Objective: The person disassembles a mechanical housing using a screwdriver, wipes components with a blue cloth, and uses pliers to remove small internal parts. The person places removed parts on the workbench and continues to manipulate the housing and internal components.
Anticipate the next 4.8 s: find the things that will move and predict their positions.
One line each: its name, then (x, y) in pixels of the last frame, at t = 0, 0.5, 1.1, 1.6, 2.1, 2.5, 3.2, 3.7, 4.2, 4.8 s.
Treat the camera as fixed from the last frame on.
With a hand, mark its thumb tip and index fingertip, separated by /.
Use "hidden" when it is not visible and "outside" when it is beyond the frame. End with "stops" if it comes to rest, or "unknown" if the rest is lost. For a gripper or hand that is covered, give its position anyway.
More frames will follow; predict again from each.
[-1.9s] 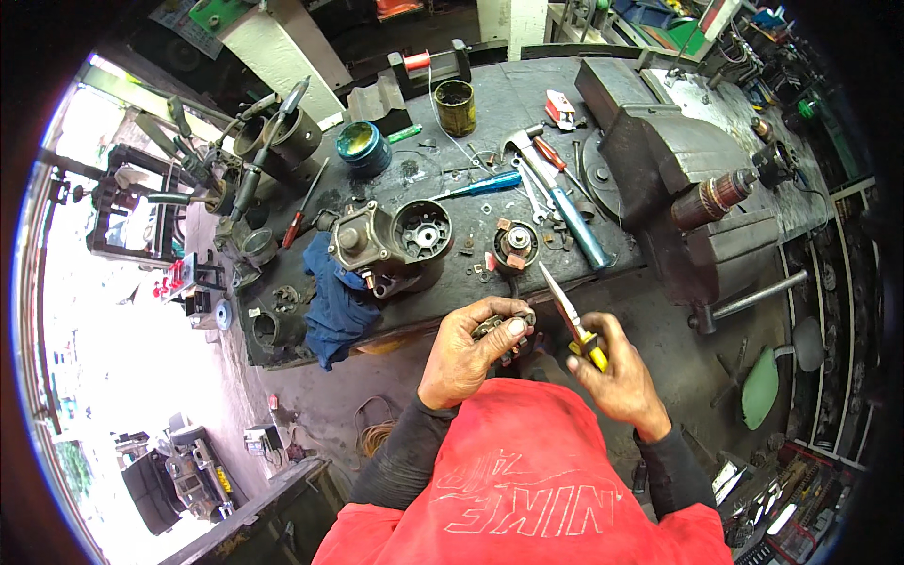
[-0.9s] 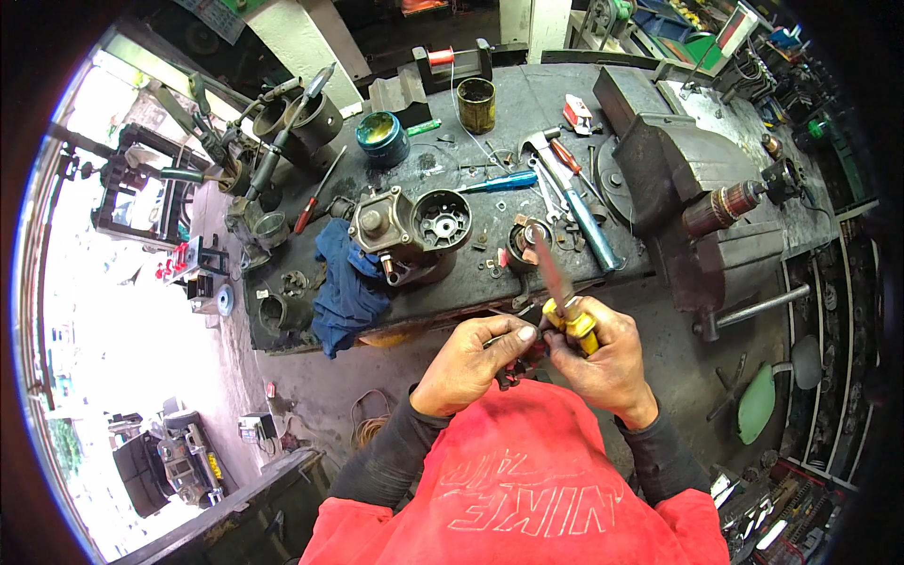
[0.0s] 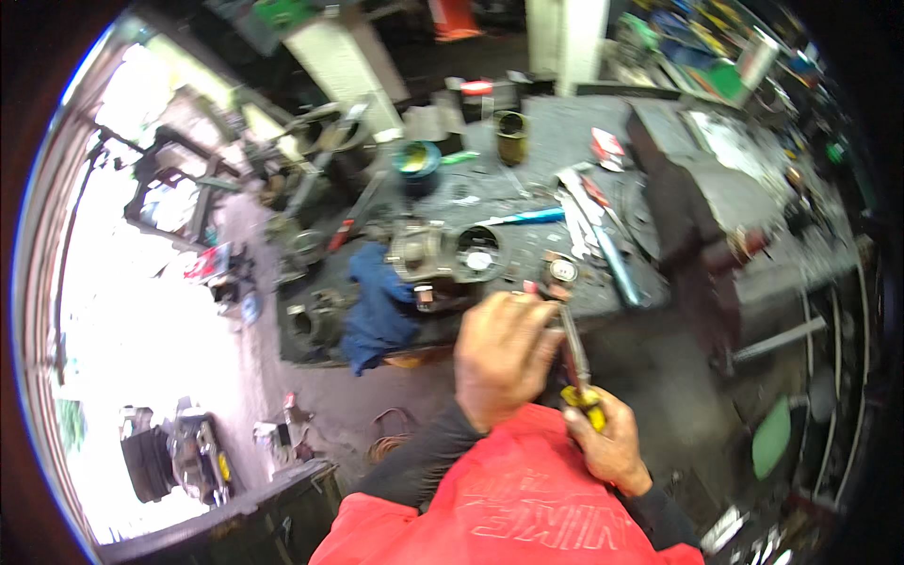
yellow-handled long-nose pliers: (579, 386) (588, 356) (590, 338) (637, 269) (630, 265) stops
round metal brush holder ring: hidden hidden hidden (538, 335) (539, 351) (549, 362) (552, 369) (552, 376) (550, 375) (547, 367)
left hand: (557, 336)/(549, 307) (564, 282)/(549, 270) (574, 256)/(561, 252) (529, 297)/(553, 299) (528, 313)/(548, 298) (536, 318)/(562, 313) (540, 322)/(567, 331) (543, 330)/(568, 340) (541, 331)/(565, 340) (537, 323)/(562, 332)
right hand: (566, 413)/(567, 403) (569, 369)/(568, 370) (571, 350)/(577, 356) (636, 285)/(647, 270) (584, 325)/(585, 302) (573, 331)/(570, 305) (591, 376)/(587, 362) (585, 382)/(584, 362) (583, 375)/(582, 363) (577, 374)/(570, 357)

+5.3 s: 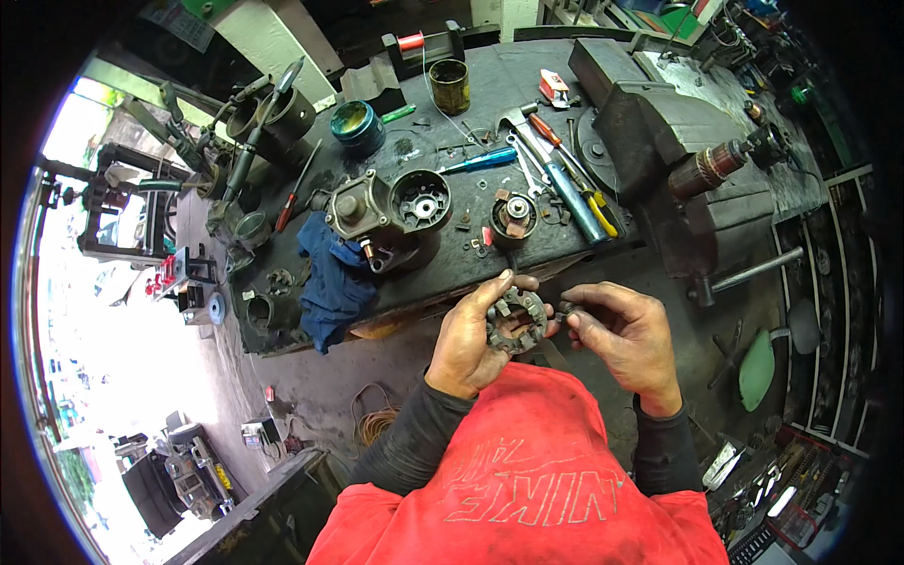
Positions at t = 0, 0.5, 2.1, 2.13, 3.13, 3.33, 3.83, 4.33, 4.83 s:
yellow-handled long-nose pliers: (590, 199) (590, 199) (590, 199) (590, 199) (591, 195) (589, 195) (595, 253) (562, 344) (552, 347)
round metal brush holder ring: (516, 321) (518, 322) (546, 345) (547, 346) (489, 331) (479, 334) (470, 318) (468, 316) (473, 326)
left hand: (500, 273)/(531, 282) (503, 274)/(532, 284) (535, 297)/(552, 310) (536, 297)/(553, 309) (454, 301)/(489, 293) (443, 317)/(474, 292) (450, 286)/(479, 283) (459, 282)/(489, 290) (475, 302)/(498, 306)
right hand: (569, 320)/(560, 300) (555, 332)/(547, 311) (563, 346)/(556, 326) (564, 347)/(557, 326) (588, 218)/(604, 208) (586, 209)/(602, 204) (591, 277)/(590, 285) (569, 375)/(598, 366) (565, 377)/(591, 370)

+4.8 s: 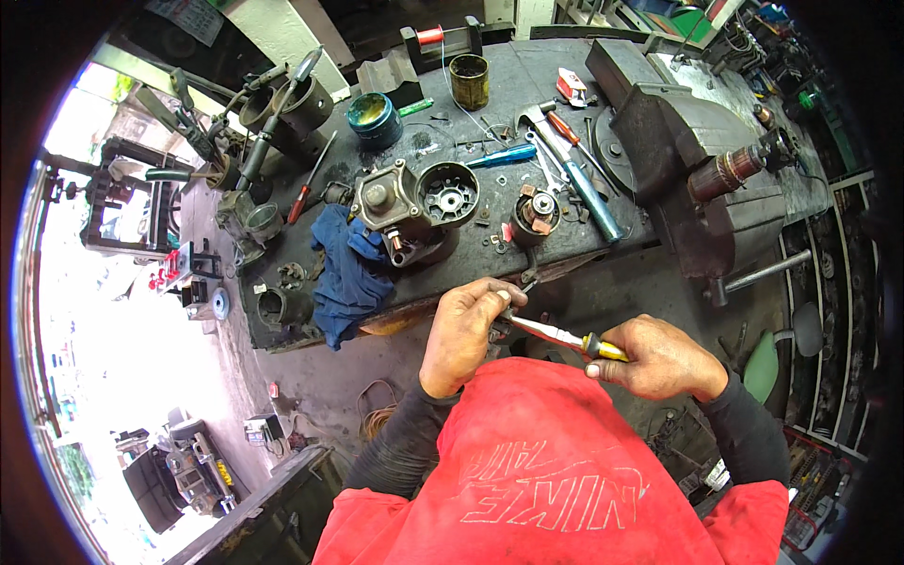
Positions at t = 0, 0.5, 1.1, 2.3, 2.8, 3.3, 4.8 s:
yellow-handled long-nose pliers: (581, 343) (576, 362) (573, 374) (577, 365) (568, 363) (576, 376) (625, 347)
round metal brush holder ring: (499, 322) (500, 329) (501, 338) hidden hidden (502, 323) (478, 247)
left hand: (502, 298)/(523, 302) (510, 309)/(523, 315) (520, 319)/(534, 329) (525, 299)/(522, 313) (516, 296)/(519, 313) (528, 301)/(534, 321) (471, 260)/(502, 227)
right hand: (591, 373)/(613, 367) (572, 389)/(592, 387) (564, 412)/(563, 397) (561, 385)/(568, 400) (552, 385)/(562, 396) (557, 411)/(563, 410) (590, 392)/(583, 372)

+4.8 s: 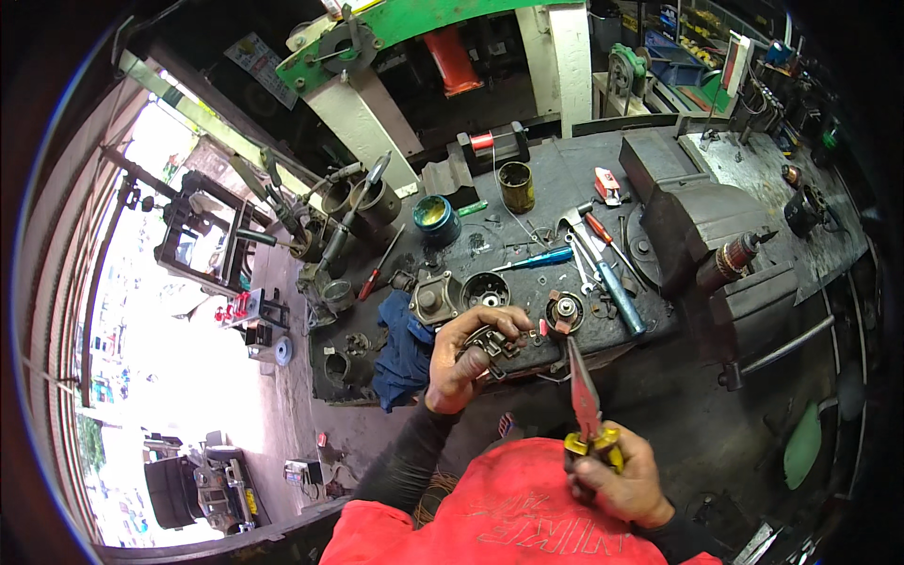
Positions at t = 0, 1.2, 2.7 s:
yellow-handled long-nose pliers: (589, 427) (538, 454) (581, 376)
round metal brush holder ring: (490, 347) (488, 367) (497, 397)
left hand: (477, 358)/(515, 331) (510, 412)/(519, 352) (512, 430)/(523, 391)
right hand: (575, 463)/(575, 447) (561, 481)/(545, 498) (635, 373)/(638, 341)

